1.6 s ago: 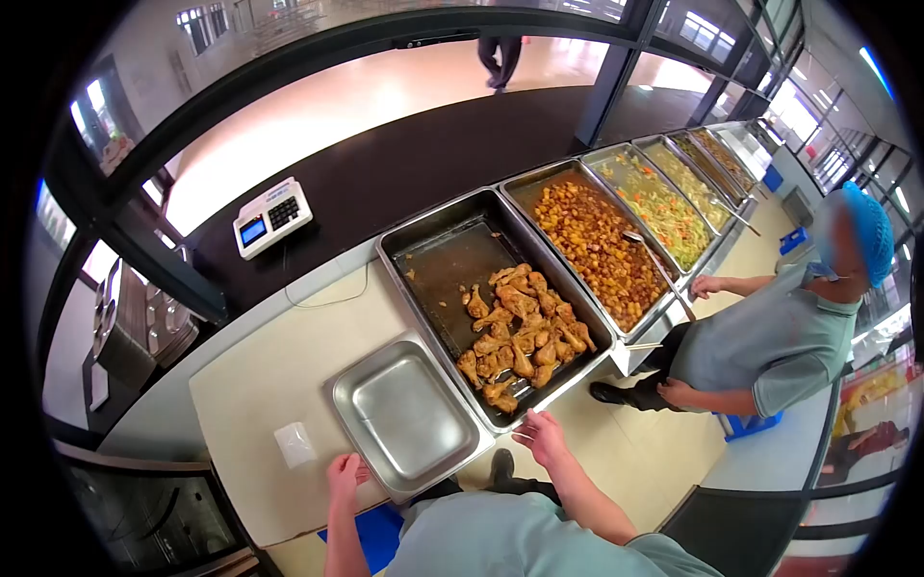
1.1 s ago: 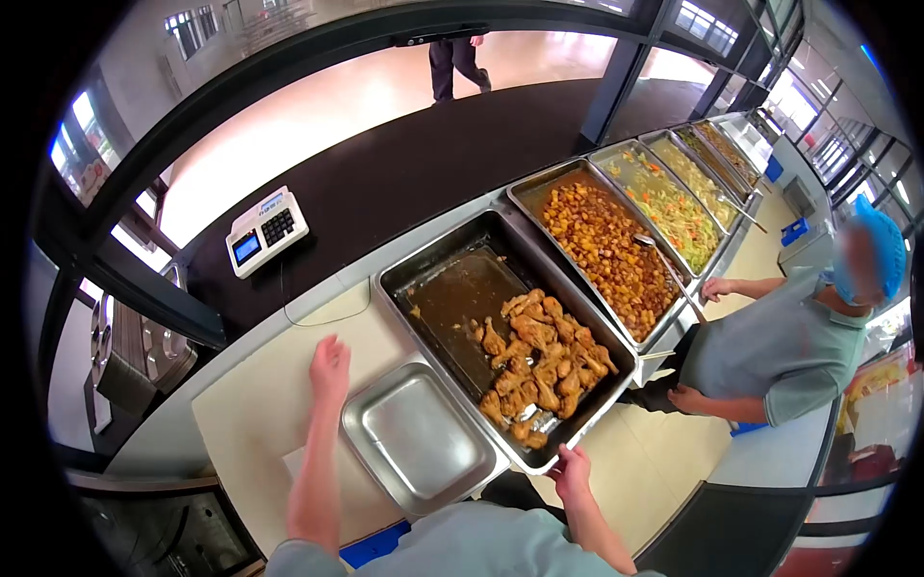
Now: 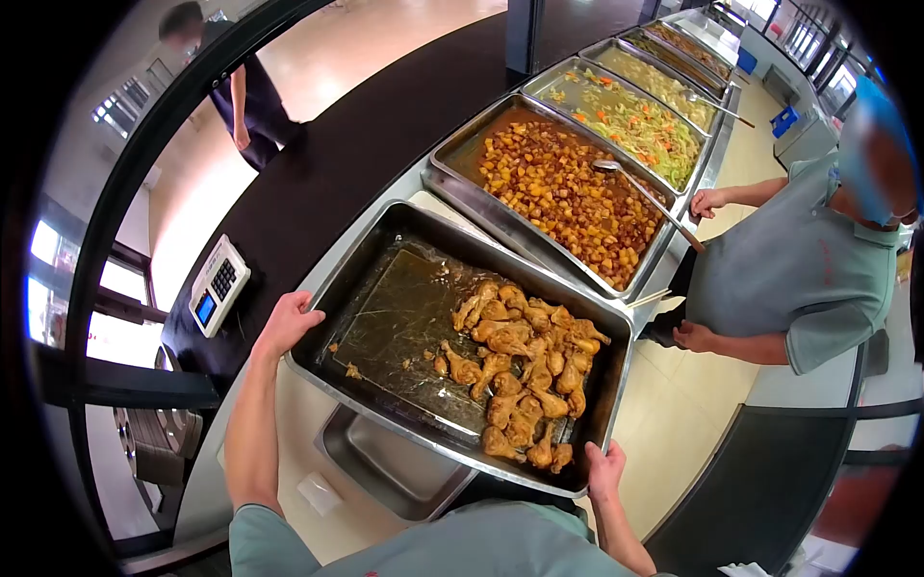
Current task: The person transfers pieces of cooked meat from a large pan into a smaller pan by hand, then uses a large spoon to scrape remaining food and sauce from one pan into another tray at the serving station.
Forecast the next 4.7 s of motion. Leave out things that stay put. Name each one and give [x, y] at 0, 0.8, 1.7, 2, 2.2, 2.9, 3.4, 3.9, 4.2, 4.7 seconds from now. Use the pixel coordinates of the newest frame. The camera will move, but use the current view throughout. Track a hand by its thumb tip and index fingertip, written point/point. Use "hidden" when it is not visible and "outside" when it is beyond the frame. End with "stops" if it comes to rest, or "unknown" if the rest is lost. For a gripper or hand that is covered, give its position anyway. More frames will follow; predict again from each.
large deep dark metal pan: [465, 351] [375, 550] outside outside outside outside outside outside stops
left hand: [320, 317]/[302, 318] outside unknown
right hand: [589, 444]/[593, 450] [564, 496]/[571, 497] [477, 544]/[488, 553] [476, 547]/[486, 556] [474, 546]/[483, 554] [469, 558]/[477, 568] [449, 573]/outside [430, 575]/outside stops

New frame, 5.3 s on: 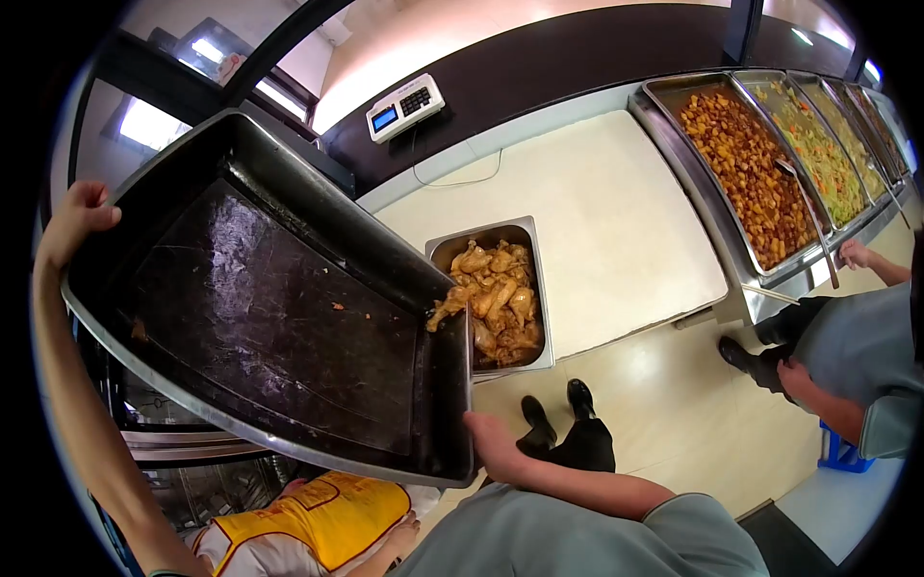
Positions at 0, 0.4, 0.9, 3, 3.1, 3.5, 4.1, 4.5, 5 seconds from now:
large deep dark metal pan: [271, 309] [268, 354] [327, 452] hidden hidden hidden hidden hidden hidden
small steel pan: [489, 297] [489, 297] [489, 297] [489, 297] [489, 297] [489, 297] [540, 252] [585, 212] [629, 176]
left hand: [113, 213]/[103, 209] [111, 326]/[98, 327] [260, 508]/[258, 519] unknown
right hand: [466, 411]/[451, 427] [467, 414]/[459, 433] [522, 396]/[542, 413] unknown

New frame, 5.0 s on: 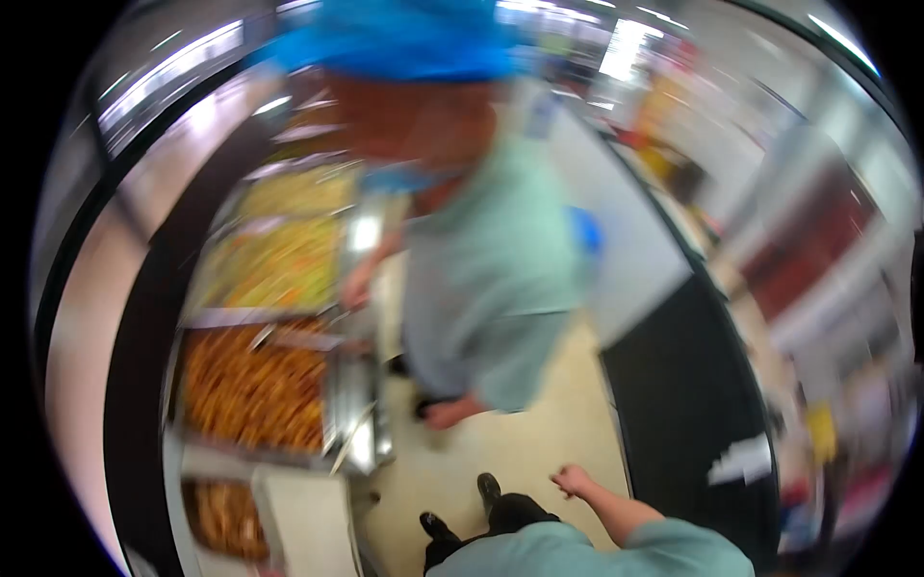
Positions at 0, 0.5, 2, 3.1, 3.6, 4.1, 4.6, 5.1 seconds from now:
shallow steel tray with brown sauce residue: [314, 152] [314, 152] [314, 152] [340, 153] [389, 161] [413, 158] stops
long steel spoon with wooden handle: hidden hidden [383, 102] [383, 102] [383, 102] [383, 102] [381, 94] [333, 107]
left hand: [263, 523]/[261, 517] [540, 329]/[539, 332] [397, 123]/[396, 127] [388, 139]/[387, 140] [446, 147]/[443, 152] [472, 148]/[469, 153] stops
right hand: [552, 479]/[561, 484] [610, 378]/[611, 384] [428, 107]/[429, 108] [378, 107]/[382, 107] [380, 110]/[381, 111] [389, 98]/[390, 101] [396, 98]/[397, 99] [351, 100]/[346, 101]

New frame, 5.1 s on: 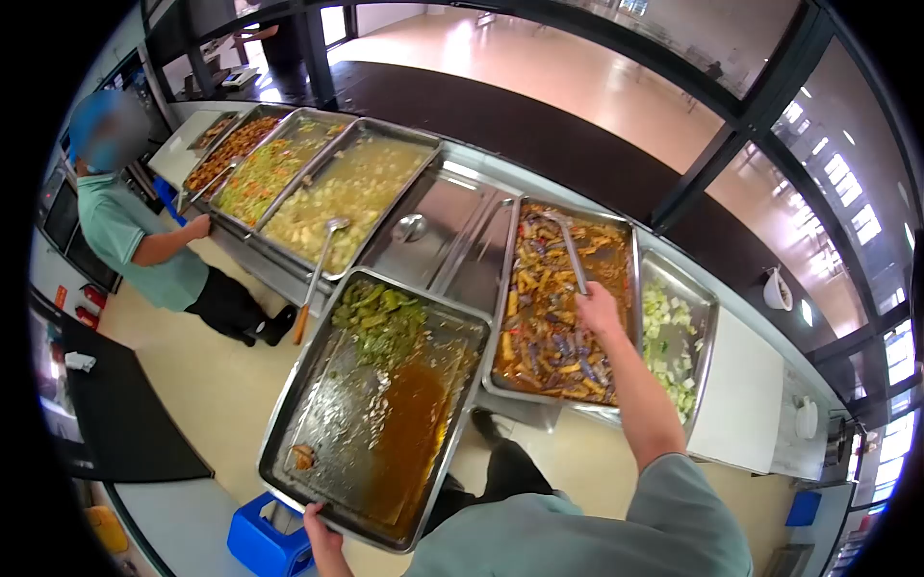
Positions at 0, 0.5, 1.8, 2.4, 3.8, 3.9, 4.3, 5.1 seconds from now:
shallow steel tray with brown sauce residue: [378, 407] [387, 392] [394, 376] [392, 384] [376, 417] [378, 406] [426, 279] [553, 172]
long steel spoon with wooden handle: [573, 263] [552, 249] [577, 262] [600, 279] [512, 321] [520, 312] [576, 259] [596, 215]
left hand: [317, 504]/[322, 499] [313, 501]/[325, 492] [324, 497]/[329, 493] [332, 507]/[334, 501] [317, 538]/[314, 532] [315, 535]/[311, 526] [289, 409]/[290, 404] [433, 140]/[431, 142]
right hand: [580, 294]/[583, 287] [567, 282]/[570, 266] [595, 296]/[596, 276] [615, 319]/[619, 302] [498, 379]/[491, 372] [504, 372]/[498, 363] [567, 301]/[559, 298] [608, 258]/[610, 259]

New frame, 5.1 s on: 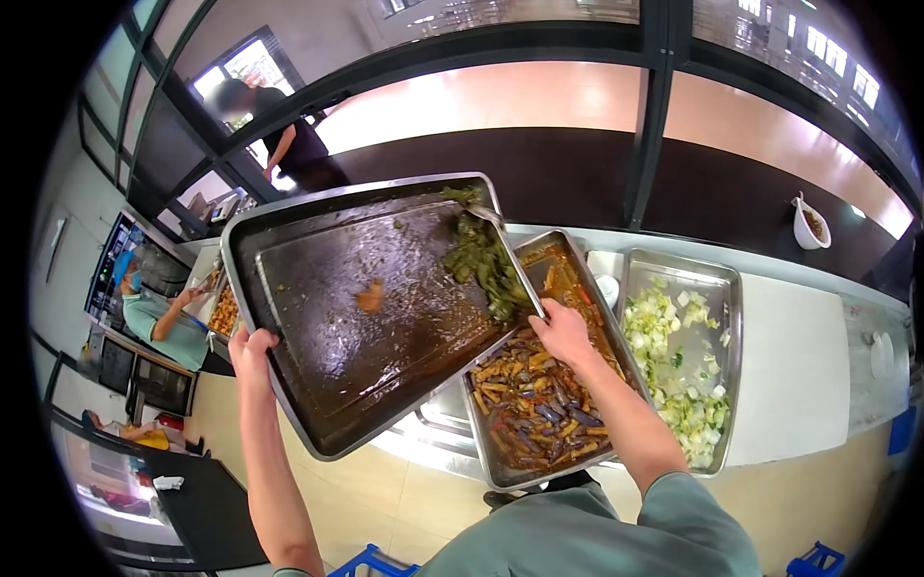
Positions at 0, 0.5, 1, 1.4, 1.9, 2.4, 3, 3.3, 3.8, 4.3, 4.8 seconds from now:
shallow steel tray with brown sauce residue: [372, 306] [381, 278] [371, 264] [360, 266] [330, 304] [324, 332] [325, 341] [362, 370] [395, 422] [293, 540] [255, 555]
steel tray of eggplant: [549, 368] [549, 368] [549, 368] [549, 368] [549, 368] [549, 368] [549, 368] [549, 368] [549, 368] [530, 356] [488, 365]
long steel spoon with wooden handle: [517, 267] [525, 251] [547, 320] [537, 323] [582, 333] [534, 336] [562, 333] [579, 357] [578, 424] [357, 380] [357, 380]
left hand: [265, 336]/[270, 332] [269, 292]/[277, 285] [263, 285]/[269, 272] [244, 290]/[252, 280] [221, 366]/[225, 360] [231, 391]/[234, 386] [233, 410]/[238, 408] [279, 465]/[287, 450] [332, 537]/[335, 521] outside outside
right hand: [535, 320]/[543, 316] [546, 300]/[553, 291] [581, 360]/[587, 351] [580, 364]/[580, 346] [605, 387]/[608, 372] [563, 382]/[565, 366] [587, 383]/[592, 369] [596, 411]/[603, 400] [579, 478]/[594, 470] [560, 456]/[557, 453] [478, 462]/[477, 455]

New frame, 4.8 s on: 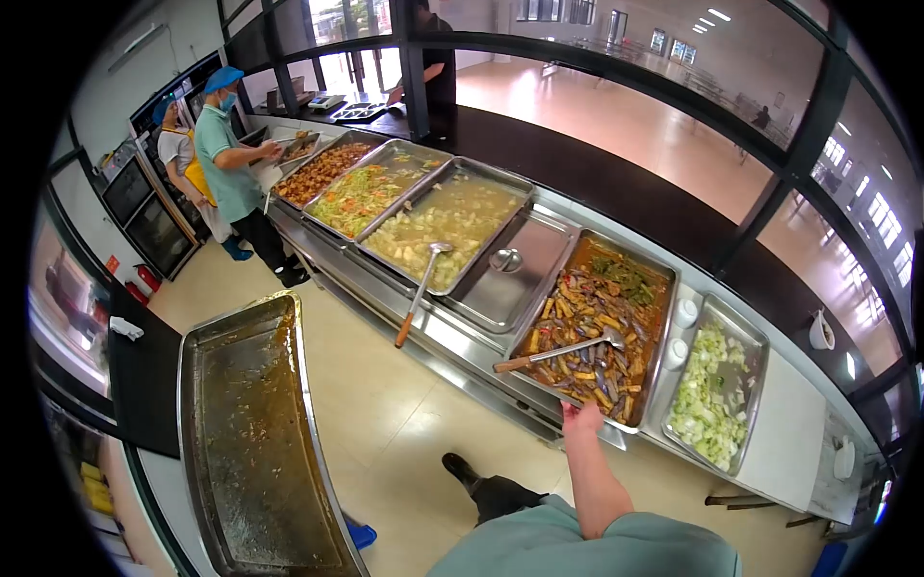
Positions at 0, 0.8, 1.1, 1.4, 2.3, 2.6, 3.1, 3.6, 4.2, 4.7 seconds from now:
shallow steel tray with brown sauce residue: [260, 447] [227, 323] [240, 324] [244, 323] [217, 353] [211, 356] [162, 381] [136, 319] [164, 233] [207, 177]
steel tray of eggplant: [598, 329] [566, 340] [561, 356] [564, 358] [535, 288] [540, 276] [561, 261] stops
left hand: [261, 568]/[259, 554] [194, 431]/[196, 423] [193, 416]/[202, 408] [203, 410]/[211, 402] [197, 449]/[203, 444] [200, 458]/[206, 455] [178, 471]/[180, 462] [136, 375]/[138, 373] [148, 265]/[150, 264] [186, 198]/[188, 198]
right hand: [586, 401]/[584, 396] [548, 433]/[545, 431] [541, 457]/[538, 458] [565, 463]/[563, 466] [515, 359]/[515, 360] [527, 341]/[525, 341] [438, 345]/[438, 361] [322, 390]/[328, 391] [254, 268]/[258, 269] [252, 250]/[256, 255]

